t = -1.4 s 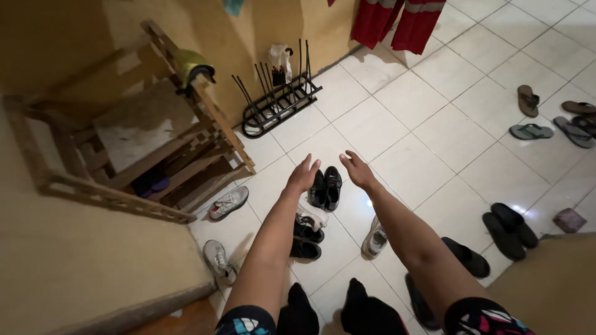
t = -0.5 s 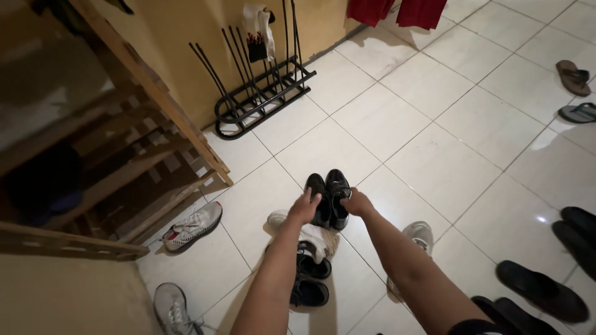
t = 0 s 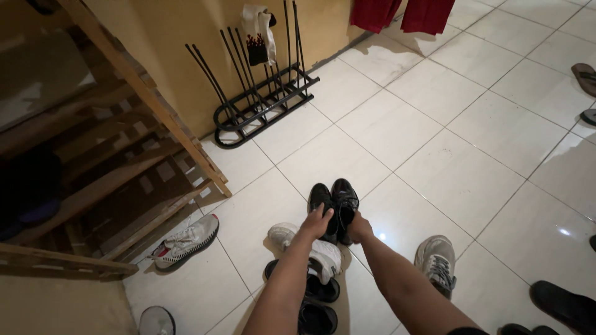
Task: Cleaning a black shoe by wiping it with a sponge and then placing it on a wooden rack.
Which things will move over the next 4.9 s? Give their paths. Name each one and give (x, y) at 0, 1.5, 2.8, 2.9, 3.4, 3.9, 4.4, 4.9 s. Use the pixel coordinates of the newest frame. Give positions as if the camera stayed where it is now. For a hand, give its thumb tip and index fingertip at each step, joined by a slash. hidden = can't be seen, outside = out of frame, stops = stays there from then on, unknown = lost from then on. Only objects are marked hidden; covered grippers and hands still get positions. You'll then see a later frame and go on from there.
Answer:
glossy black shoe: (346, 209) (334, 225) (325, 221) (326, 223) (325, 224) (314, 198) (297, 183) (256, 154)
left hand: (332, 210)/(322, 202) (324, 217)/(313, 209) (322, 204)/(317, 198) (324, 208)/(317, 196) (329, 187)/(323, 198) (319, 172)/(329, 185) (282, 174)/(297, 170) (238, 152)/(257, 148)
right hand: (350, 226)/(355, 217) (348, 228)/(351, 229) (336, 218)/(341, 219) (336, 214)/(342, 219) (332, 212)/(335, 214) (326, 202)/(328, 201) (308, 198)/(311, 194) (262, 147)/(273, 151)

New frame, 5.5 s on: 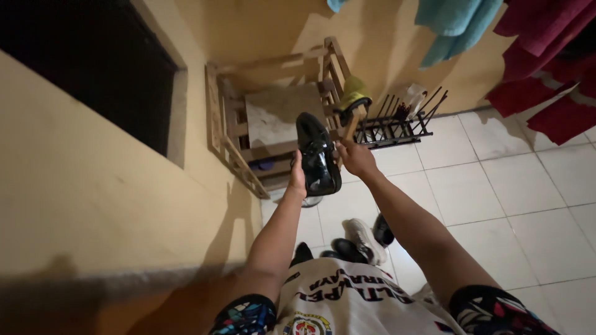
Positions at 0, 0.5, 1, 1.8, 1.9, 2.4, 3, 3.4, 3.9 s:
glossy black shoe: (318, 156) (312, 148) (310, 139) (311, 141) (310, 142) (301, 144) (301, 139) (296, 138) (294, 142)
yellow and gray cleaning cloth: (353, 96) (353, 96) (359, 113) (360, 133) (358, 131) (316, 138) (328, 149) (313, 153) (315, 152)
left hand: (297, 150)/(319, 150) (291, 144)/(309, 142) (289, 135)/(302, 133) (293, 137)/(306, 137) (297, 137)/(308, 137) (304, 133)/(311, 136) (291, 141)/(300, 143) (283, 139)/(292, 142) (281, 134)/(291, 137)
right hand: (337, 144)/(340, 143) (342, 125)/(349, 126) (364, 108)/(364, 122) (365, 117)/(371, 111) (360, 116)/(363, 108) (308, 140)/(303, 133) (341, 119)/(342, 112) (317, 141)/(315, 141) (317, 132)/(317, 136)

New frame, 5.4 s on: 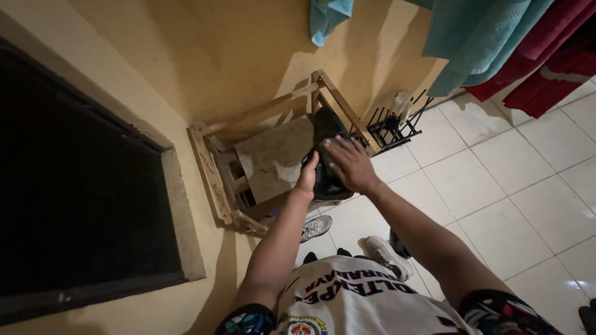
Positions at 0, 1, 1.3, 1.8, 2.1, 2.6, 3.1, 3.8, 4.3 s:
glossy black shoe: (328, 154) (364, 139) (373, 131) (373, 138) stops
yellow and gray cleaning cloth: (332, 158) (377, 143) (368, 140) (376, 136) (375, 138) (366, 145) (367, 141) (365, 144) (373, 137)
left hand: (314, 152)/(328, 148) (353, 137)/(369, 142) (353, 128)/(370, 136) (362, 132)/(374, 135) (360, 130)/(372, 134) (351, 137)/(360, 138) (350, 136)/(360, 139) (347, 132)/(357, 134) (356, 130)/(367, 134)
right hand: (331, 165)/(326, 144) (377, 138)/(379, 120) (359, 150)/(359, 133) (371, 141)/(373, 124) (376, 141)/(377, 126) (361, 158)/(358, 144) (360, 152)/(358, 138) (358, 158)/(355, 143) (368, 144)/(368, 130)

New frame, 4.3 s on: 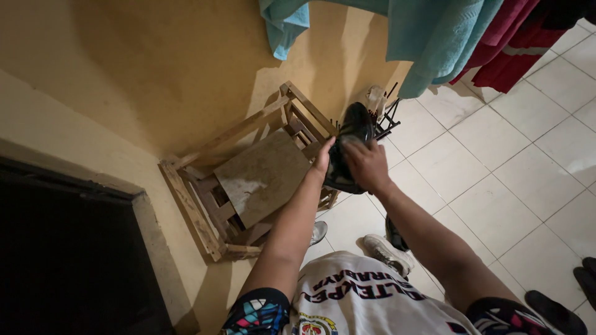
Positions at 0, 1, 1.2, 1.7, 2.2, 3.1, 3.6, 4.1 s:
glossy black shoe: (349, 146) (354, 144) (351, 146) (352, 141) (341, 135) stops
left hand: (332, 137)/(344, 139) (334, 140)/(345, 142) (336, 138)/(349, 142) (344, 143)/(353, 152) (341, 145)/(350, 146) (335, 149)/(344, 146) (332, 142)/(346, 142) (330, 141)/(347, 143)
right hand: (346, 156)/(343, 142) (351, 172)/(347, 157) (352, 157)/(350, 142) (355, 145)/(359, 129) (352, 155)/(352, 140) (344, 154)/(341, 141) (354, 146)/(352, 135) (349, 153)/(347, 142)

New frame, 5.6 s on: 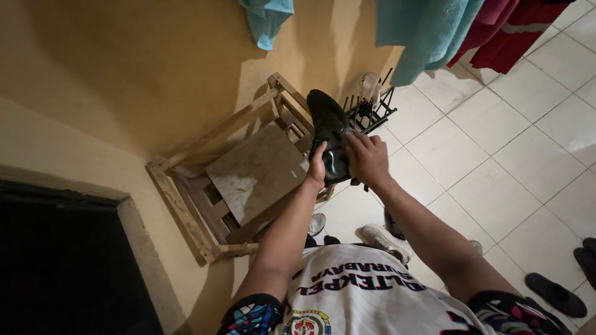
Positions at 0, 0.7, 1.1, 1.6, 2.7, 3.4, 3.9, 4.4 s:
glossy black shoe: (331, 136) (334, 134) (336, 133) (337, 133) (336, 133) (350, 139) (354, 143) (348, 146)
yellow and gray cleaning cloth: (349, 142) (356, 149) (350, 161) (365, 151) (363, 158) (350, 166) (367, 140) (366, 120)
left hand: (324, 142)/(338, 139) (324, 139)/(337, 138) (325, 140)/(337, 142) (326, 140)/(336, 138) (343, 146)/(341, 143) (340, 148)/(349, 149) (366, 172)/(360, 170) (368, 175)/(346, 169)
right hand: (348, 148)/(347, 133) (352, 160)/(350, 144) (347, 172)/(346, 156) (363, 157)/(362, 143) (362, 165)/(360, 151) (349, 178)/(342, 163) (365, 145)/(363, 131) (362, 125)/(362, 111)

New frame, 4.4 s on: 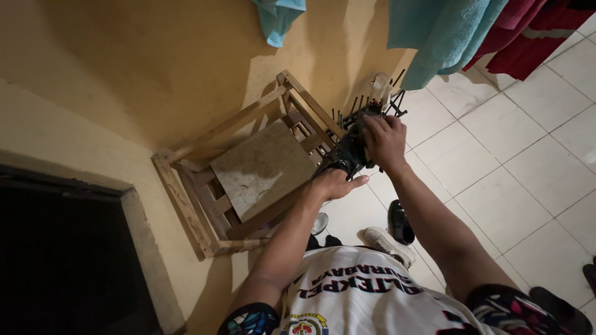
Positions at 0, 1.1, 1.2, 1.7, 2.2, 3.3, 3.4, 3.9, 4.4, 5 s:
yellow and gray cleaning cloth: (369, 125) (367, 130) (373, 126) (361, 142) (361, 132) (358, 131) (364, 126) (362, 141) (374, 121) (361, 131)
left hand: (368, 179)/(347, 173) (366, 175)/(347, 174) (364, 176)/(350, 174) (354, 176)/(347, 182) stops
right hand: (364, 129)/(365, 116) (367, 135)/(366, 121) (374, 128)/(375, 116) (351, 154)/(345, 141) (356, 141)/(354, 129) (355, 136)/(351, 126) (361, 128)/(358, 120) (360, 152)/(356, 143) (377, 119)/(376, 112) (358, 140)/(356, 128)

